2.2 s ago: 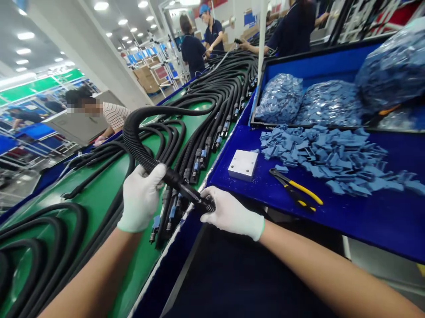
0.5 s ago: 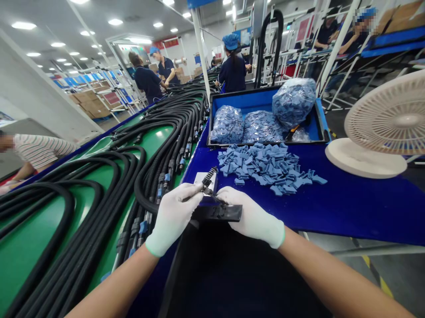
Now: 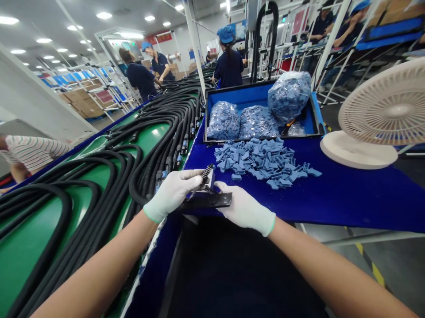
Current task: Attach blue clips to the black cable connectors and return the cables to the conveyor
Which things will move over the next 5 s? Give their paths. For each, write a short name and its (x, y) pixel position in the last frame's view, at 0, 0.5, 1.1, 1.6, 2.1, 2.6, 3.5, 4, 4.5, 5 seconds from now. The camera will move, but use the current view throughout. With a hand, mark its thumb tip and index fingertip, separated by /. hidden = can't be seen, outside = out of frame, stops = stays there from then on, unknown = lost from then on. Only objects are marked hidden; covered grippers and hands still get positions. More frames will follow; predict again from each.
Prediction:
black corrugated hose with connector: (133, 184) (136, 181) (143, 188) (142, 184) (107, 132) (141, 108) (92, 177) (113, 229) hidden hidden
black corrugated hose with connector: hidden hidden hidden hidden hidden hidden hidden (66, 281) (64, 176) (144, 193)
yellow and black cutting pliers: (212, 188) (226, 194) (240, 200) (240, 200) (240, 200) (240, 200) (240, 200) (240, 200) (240, 200) (232, 194)
small blue plastic clip: hidden hidden hidden hidden hidden (224, 177) (79, 257) (140, 234) stops
left hand: (206, 176)/(210, 171) (206, 173)/(207, 168) (216, 198)/(224, 193) (212, 203)/(211, 196) (166, 169)/(163, 162) (190, 155)/(189, 152) (114, 210)/(113, 206) outside/(65, 310) (107, 221)/(101, 215) (187, 209)/(192, 200)

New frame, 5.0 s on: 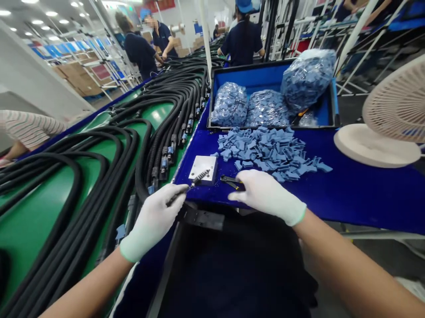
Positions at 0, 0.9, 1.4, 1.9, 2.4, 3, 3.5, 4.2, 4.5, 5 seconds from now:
black corrugated hose with connector: (140, 177) (150, 153) (151, 151) (156, 149) (159, 148) (158, 154) (157, 156) (157, 157) (156, 160) (133, 158)
yellow and black cutting pliers: (234, 183) (219, 177) (223, 181) (227, 180) (226, 179) (273, 173) stops
left hand: (187, 196)/(193, 187) (204, 169)/(205, 165) (216, 164)/(212, 154) (220, 161)/(218, 150) (220, 159)/(217, 152) (229, 186)/(236, 181) (230, 185)/(240, 180) (227, 193)/(226, 193) (220, 193)/(222, 196) (182, 185)/(188, 183)
right hand: (229, 197)/(236, 193) (233, 191)/(212, 184) (231, 187)/(222, 186) (225, 189)/(222, 185) (225, 185)/(225, 184) (232, 196)/(230, 179) (234, 195)/(232, 164) (244, 197)/(242, 174) (242, 200)/(239, 180) (216, 230)/(216, 210)

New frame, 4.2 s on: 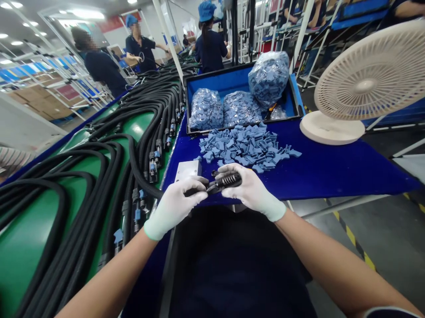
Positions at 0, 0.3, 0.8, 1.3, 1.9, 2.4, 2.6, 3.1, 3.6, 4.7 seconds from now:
black corrugated hose with connector: (135, 172) (135, 175) (110, 177) (86, 94) (101, 107) (117, 104) (74, 136) (113, 206) hidden hidden
black corrugated hose with connector: hidden hidden hidden hidden hidden hidden hidden (75, 257) (26, 191) (106, 169)
yellow and black cutting pliers: (219, 174) (219, 174) (219, 174) (219, 174) (219, 174) (219, 174) (219, 174) (219, 174) (219, 174) (196, 181)
small blue plastic clip: hidden hidden hidden hidden (189, 166) (166, 172) (131, 192) (125, 211) stops
left hand: (208, 193)/(208, 194) (203, 195)/(206, 198) (164, 195)/(171, 191) (160, 147)/(157, 144) (166, 150)/(164, 148) (170, 151)/(168, 146) (121, 166)/(120, 165) (73, 312)/(74, 303) unknown
right hand: (224, 194)/(220, 174) (223, 197)/(218, 180) (202, 230)/(200, 212) (215, 170)/(217, 165) (193, 169)/(187, 168) (169, 176)/(179, 176) (171, 177)/(176, 177) (178, 178)/(177, 178) (141, 273)/(124, 251) (210, 193)/(191, 192)

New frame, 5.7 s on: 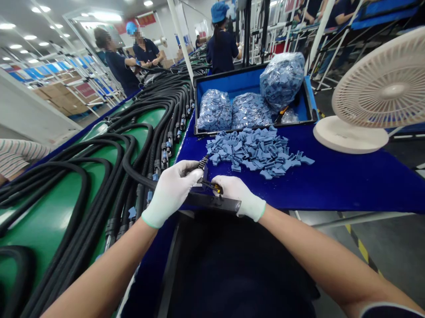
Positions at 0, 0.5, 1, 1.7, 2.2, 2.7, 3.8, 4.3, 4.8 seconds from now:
black corrugated hose with connector: (127, 163) (125, 162) (131, 166) (129, 161) (125, 102) (124, 102) (93, 151) (118, 204) hidden
black corrugated hose with connector: hidden hidden hidden hidden hidden hidden hidden (64, 254) (68, 177)
yellow and black cutting pliers: (213, 187) (223, 179) (240, 183) stops
small blue plastic clip: hidden hidden hidden hidden hidden (231, 177) (96, 230) (104, 280) (104, 280)
left hand: (201, 169)/(201, 165) (203, 166)/(201, 158) (216, 192)/(224, 190) (199, 188)/(204, 192) (177, 143)/(173, 143) (174, 146)/(171, 144) (105, 192)/(107, 189) (54, 297)/(50, 293) (114, 216)/(91, 198)
right hand: (214, 192)/(213, 190) (226, 202)/(220, 180) (220, 205)/(219, 181) (220, 214)/(221, 191) (268, 172)/(270, 170) (229, 181)/(225, 176) (182, 178)/(183, 177) (180, 185)/(179, 184) (159, 256)/(148, 237)

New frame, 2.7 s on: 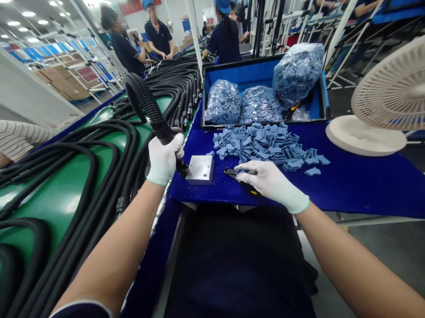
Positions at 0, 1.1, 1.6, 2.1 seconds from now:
black corrugated hose with connector: (134, 84) (99, 136) (124, 192) hidden
black corrugated hose with connector: hidden hidden (69, 239) (75, 161)
small blue plastic clip: (242, 171) (104, 218) (110, 267) (110, 267)
left hand: (184, 136)/(181, 133) (112, 179)/(113, 177) (60, 280)/(56, 276) (122, 205)/(98, 185)
right hand: (239, 176)/(235, 170) (189, 170)/(190, 169) (187, 177)/(186, 176) (167, 247)/(155, 227)

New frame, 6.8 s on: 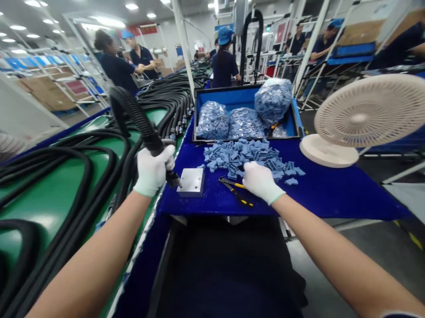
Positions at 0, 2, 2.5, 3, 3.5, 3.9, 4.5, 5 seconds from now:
black corrugated hose with connector: (120, 95) (91, 229) hidden hidden hidden hidden hidden hidden
black corrugated hose with connector: hidden (24, 314) outside (65, 187) (117, 199) (121, 188) (124, 184) (128, 184)
yellow and black cutting pliers: (235, 190) (235, 190) (235, 190) (235, 190) (227, 185) (201, 188) (200, 185) (201, 189)
left hand: (176, 150)/(173, 146) outside (40, 253)/(48, 241) (135, 226)/(129, 208) (183, 201)/(185, 191) (186, 184)/(185, 177) (187, 182)/(189, 176) (190, 181)/(190, 176)
right hand: (246, 176)/(246, 173) (183, 185)/(185, 185) (123, 297)/(112, 253) (185, 230)/(172, 227) (237, 194)/(237, 192) (221, 203)/(210, 204) (216, 199)/(201, 196) (213, 197)/(205, 197)

